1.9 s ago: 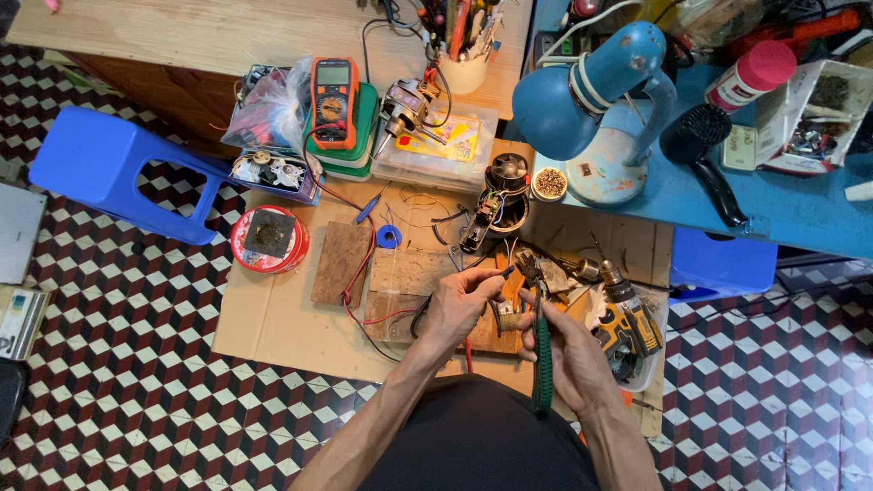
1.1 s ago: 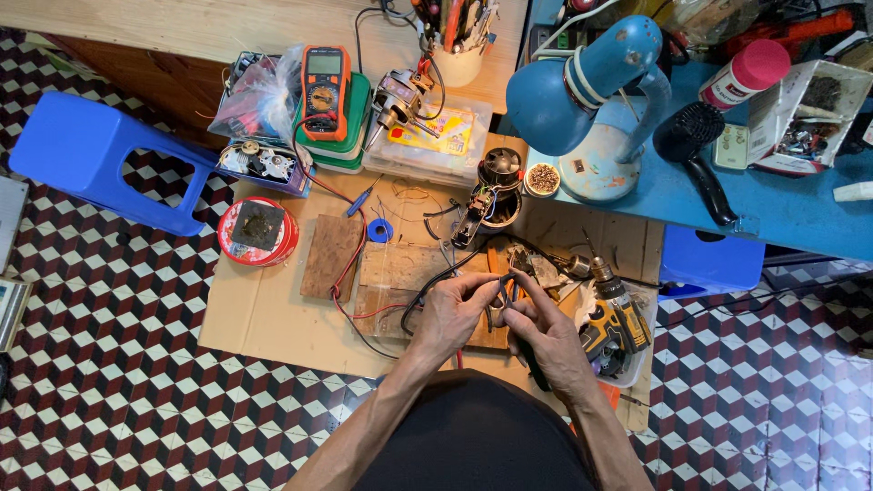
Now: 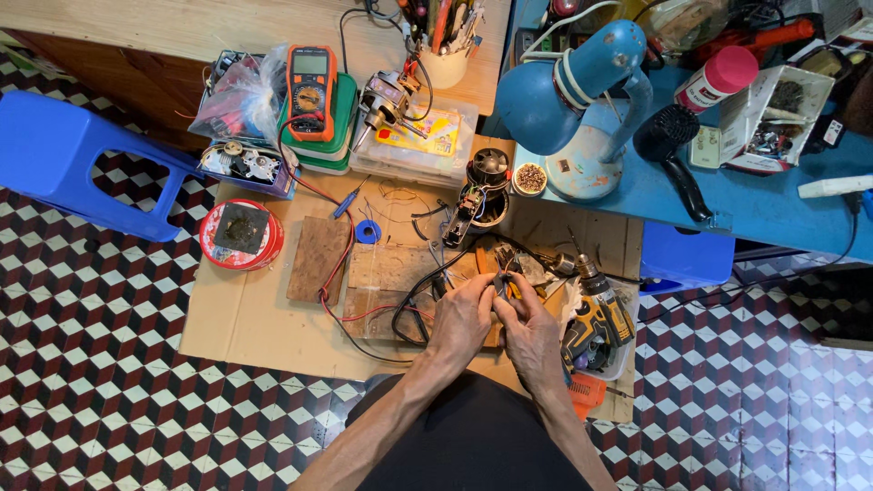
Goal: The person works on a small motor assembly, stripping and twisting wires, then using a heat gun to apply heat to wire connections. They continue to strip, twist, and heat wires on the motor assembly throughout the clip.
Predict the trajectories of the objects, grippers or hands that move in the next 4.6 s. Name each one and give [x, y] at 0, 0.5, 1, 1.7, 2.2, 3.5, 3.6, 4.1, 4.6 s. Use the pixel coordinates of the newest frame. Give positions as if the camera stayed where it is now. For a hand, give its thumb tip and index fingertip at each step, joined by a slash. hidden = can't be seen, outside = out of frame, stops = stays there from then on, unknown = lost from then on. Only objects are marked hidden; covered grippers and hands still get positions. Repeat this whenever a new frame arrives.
green-handled knife: hidden hidden [512, 330] [507, 350] stops
left hand: [489, 286]/[492, 277] [481, 287]/[483, 280] [473, 277]/[476, 278] [472, 275]/[473, 280] [469, 274]/[476, 283] [474, 271]/[478, 280] [474, 271]/[476, 285] [472, 299]/[472, 313] [462, 286]/[459, 278]
right hand: [499, 301]/[512, 272] [493, 293]/[503, 267] [506, 280]/[492, 262] [483, 304]/[498, 268] [486, 303]/[492, 268] [490, 290]/[493, 265] [491, 289]/[494, 266] [566, 262]/[576, 241] [479, 298]/[495, 262]

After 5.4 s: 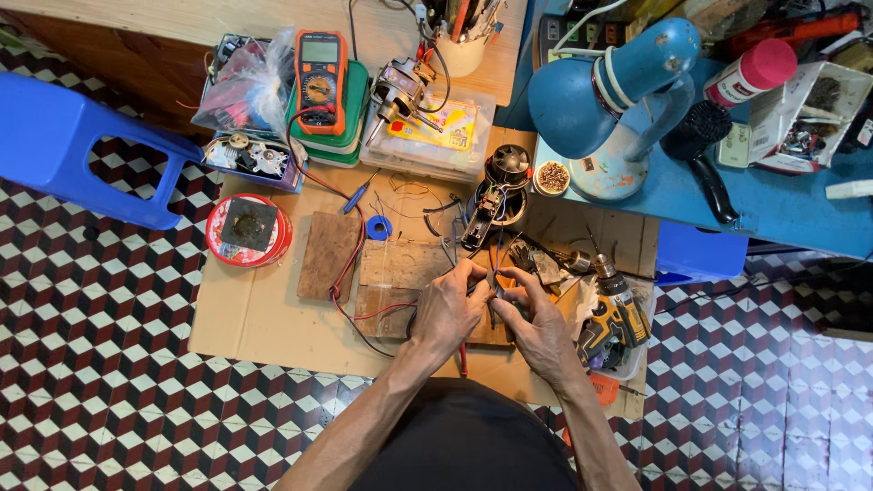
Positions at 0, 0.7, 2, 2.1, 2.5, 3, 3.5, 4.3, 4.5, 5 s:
green-handled knife: [526, 325] [512, 290] [514, 207] stops
black power cord: [413, 321] [421, 297] [428, 283] [430, 282] [432, 279] [429, 283] [431, 284] [428, 285] [428, 285] [445, 266]
left hand: [485, 281]/[478, 278] [490, 273]/[487, 271] [491, 287]/[492, 282] [487, 288]/[492, 278] [488, 284]/[489, 282] [488, 270]/[489, 270] [498, 272]/[498, 275] [493, 272]/[493, 279] [492, 270]/[495, 281] [481, 269]/[496, 286]
right hand: [495, 303]/[500, 271] [510, 294]/[507, 266] [503, 260]/[501, 266] [532, 249]/[513, 260] [515, 258]/[507, 257] [518, 253]/[508, 252] [529, 246]/[515, 257] [526, 247]/[513, 255] [529, 246]/[514, 254] [518, 245]/[494, 245]

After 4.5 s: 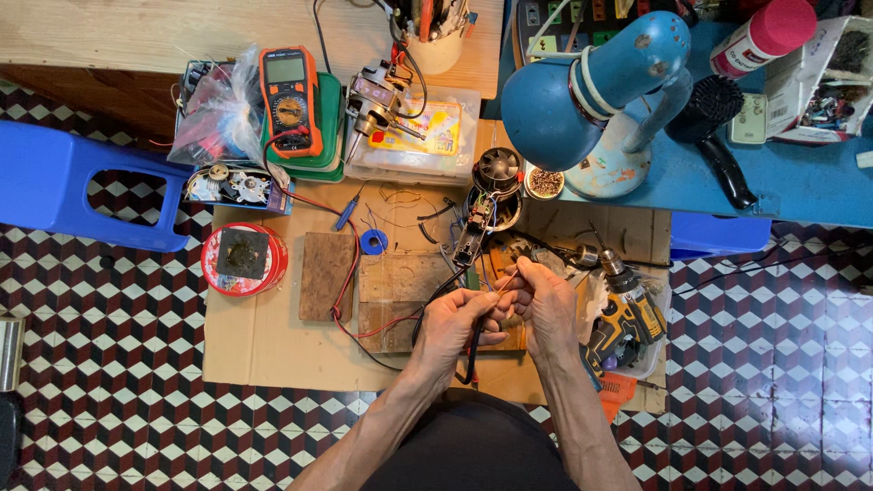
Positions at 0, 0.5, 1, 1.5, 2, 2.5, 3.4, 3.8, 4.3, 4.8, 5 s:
black power cord: [423, 312] [438, 293] [448, 357] [447, 364] [441, 370] [363, 330] [444, 346] [448, 348] [439, 349] [415, 270] [418, 272]
left hand: [489, 292]/[494, 302] [476, 293]/[495, 309] [461, 279]/[462, 279] [464, 281]/[466, 285] [465, 281]/[465, 273] [236, 250]/[231, 248] [423, 277]/[425, 275] [463, 311]/[466, 310] [461, 313]/[461, 316] [455, 310]/[456, 303] [456, 309]/[457, 307]
right hand: [528, 260]/[513, 269] [515, 263]/[489, 263] [491, 266]/[483, 268] [496, 269]/[490, 272] [492, 273]/[484, 276] [611, 314]/[597, 319] [557, 356]/[564, 340] [545, 357]/[553, 331] [489, 331]/[491, 308] [486, 310]/[481, 315] [492, 313]/[490, 302]

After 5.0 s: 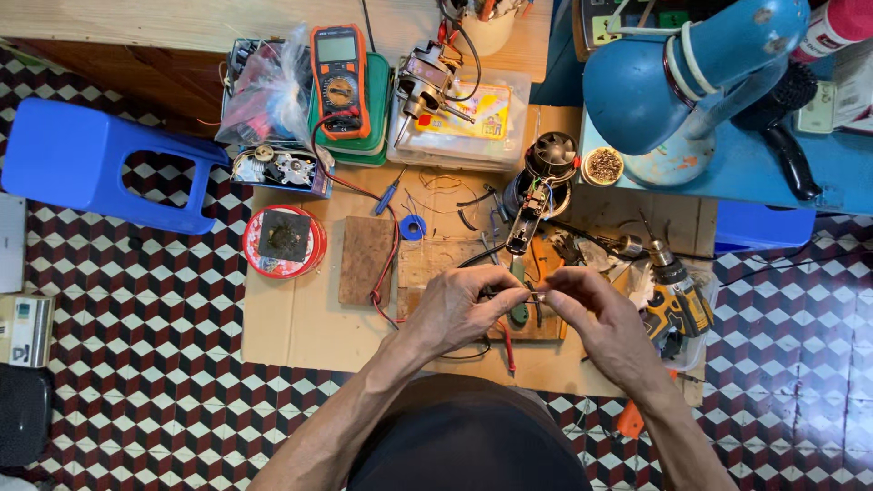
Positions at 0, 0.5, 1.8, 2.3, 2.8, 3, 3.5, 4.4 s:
black power cord: [477, 258] [499, 338] [515, 367] [498, 291] [483, 295] [478, 296] [464, 294] [465, 293]
orange soldering gun: [633, 416] [633, 416] [652, 403] [671, 415] [851, 337] [773, 267] [700, 215] [651, 248]
left hand: [522, 295]/[519, 293] [517, 310]/[515, 304] [551, 317]/[552, 314] [551, 287]/[557, 287] [591, 210]/[596, 207] [589, 210]/[589, 211] [587, 192]/[589, 200] [579, 191]/[581, 198]
right hand: [554, 301]/[548, 290] [551, 318]/[544, 310] [638, 417]/[679, 424] [656, 429]/[692, 407] [760, 323]/[761, 308] [698, 271]/[697, 263] [646, 227]/[644, 225] [623, 270]/[629, 249]

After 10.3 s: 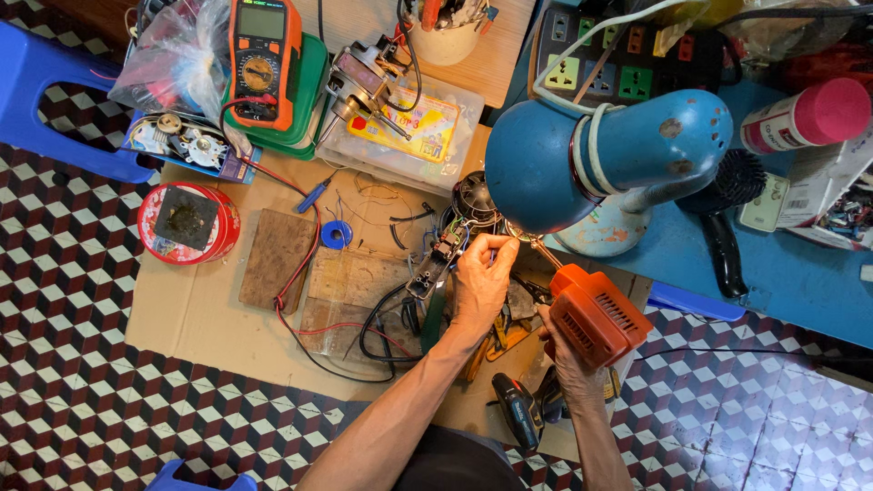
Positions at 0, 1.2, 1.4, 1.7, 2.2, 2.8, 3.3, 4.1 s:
black power cord: [364, 333] [372, 383] [340, 343] stops
orange soldering gun: [596, 316] [610, 343] [602, 346] [599, 362] [603, 380] [608, 395] [604, 374] [612, 373]
blue solder spool: [336, 235] [336, 235] [336, 235] [336, 235] [340, 236] [347, 238] [330, 271] [378, 329]
left hand: [514, 244]/[515, 246] [344, 297]/[351, 299] [306, 249]/[309, 253] [292, 207]/[291, 212] [358, 213]/[345, 205] [342, 234]/[333, 237] [323, 245]/[313, 247] [353, 308]/[356, 298]
right hand: [544, 319]/[546, 321] [557, 321]/[563, 306] [555, 323]/[561, 308] [553, 333]/[561, 318] [547, 348]/[556, 332] [553, 361]/[566, 342] [550, 359]/[566, 340] [555, 359]/[559, 343]

